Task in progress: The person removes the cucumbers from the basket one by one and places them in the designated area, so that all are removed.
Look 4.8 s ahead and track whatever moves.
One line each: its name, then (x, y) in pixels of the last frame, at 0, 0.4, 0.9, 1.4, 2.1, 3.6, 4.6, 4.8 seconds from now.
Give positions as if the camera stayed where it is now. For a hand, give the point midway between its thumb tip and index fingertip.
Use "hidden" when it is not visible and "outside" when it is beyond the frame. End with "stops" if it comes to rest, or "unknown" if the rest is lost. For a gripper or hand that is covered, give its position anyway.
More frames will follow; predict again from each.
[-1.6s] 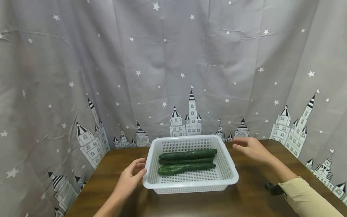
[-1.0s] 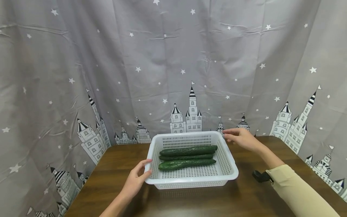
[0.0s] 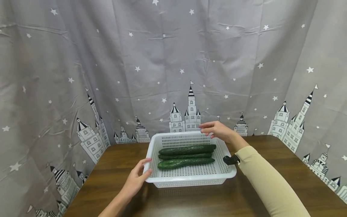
right hand: (193, 128) (186, 132) (182, 139) (183, 146) (183, 150) stops

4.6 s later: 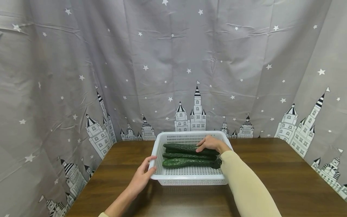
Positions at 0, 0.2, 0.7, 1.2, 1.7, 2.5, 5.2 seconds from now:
long dark green cucumber with tapered tip: (191, 149) (191, 148) (191, 146) (193, 140) (198, 134) (216, 127) (275, 155)
right hand: (190, 148) (190, 147) (189, 145) (191, 139) (197, 133) (214, 127) (273, 156)

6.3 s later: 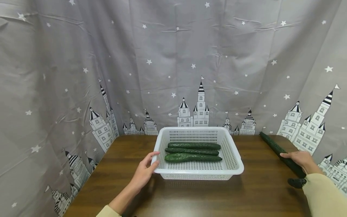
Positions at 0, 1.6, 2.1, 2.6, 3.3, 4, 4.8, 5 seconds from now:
right hand: (279, 153) (273, 152) (268, 141) (256, 130) (237, 124) (216, 123) (199, 128) (195, 130)

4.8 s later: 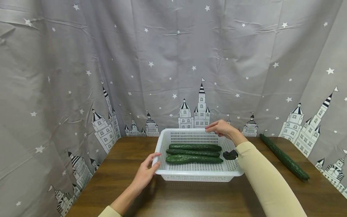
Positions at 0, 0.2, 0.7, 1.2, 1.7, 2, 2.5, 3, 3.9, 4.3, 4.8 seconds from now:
right hand: (199, 129) (196, 131) (195, 137) (195, 140) (195, 145) (196, 147) stops

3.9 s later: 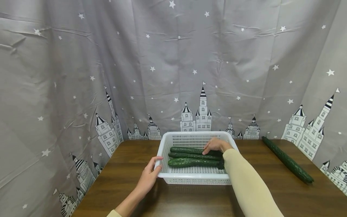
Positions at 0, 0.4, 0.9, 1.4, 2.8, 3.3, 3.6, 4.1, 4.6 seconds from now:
dark green cucumber with rounded ends: (197, 151) (197, 151) (197, 151) (198, 150) (198, 150) (197, 147) (198, 142) (207, 134) (219, 128)
right hand: (196, 152) (196, 151) (196, 151) (196, 150) (194, 149) (194, 146) (195, 142) (204, 135) (216, 129)

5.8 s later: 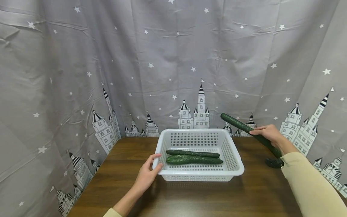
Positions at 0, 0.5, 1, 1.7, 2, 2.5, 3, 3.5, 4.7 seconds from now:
dark green cucumber with rounded ends: (252, 131) (258, 136) (263, 143) (265, 150) (266, 150) (267, 151) (267, 152) (264, 151) (264, 151)
right hand: (244, 130) (251, 135) (258, 142) (259, 150) (261, 152) (263, 154) (264, 155) (258, 144) (233, 128)

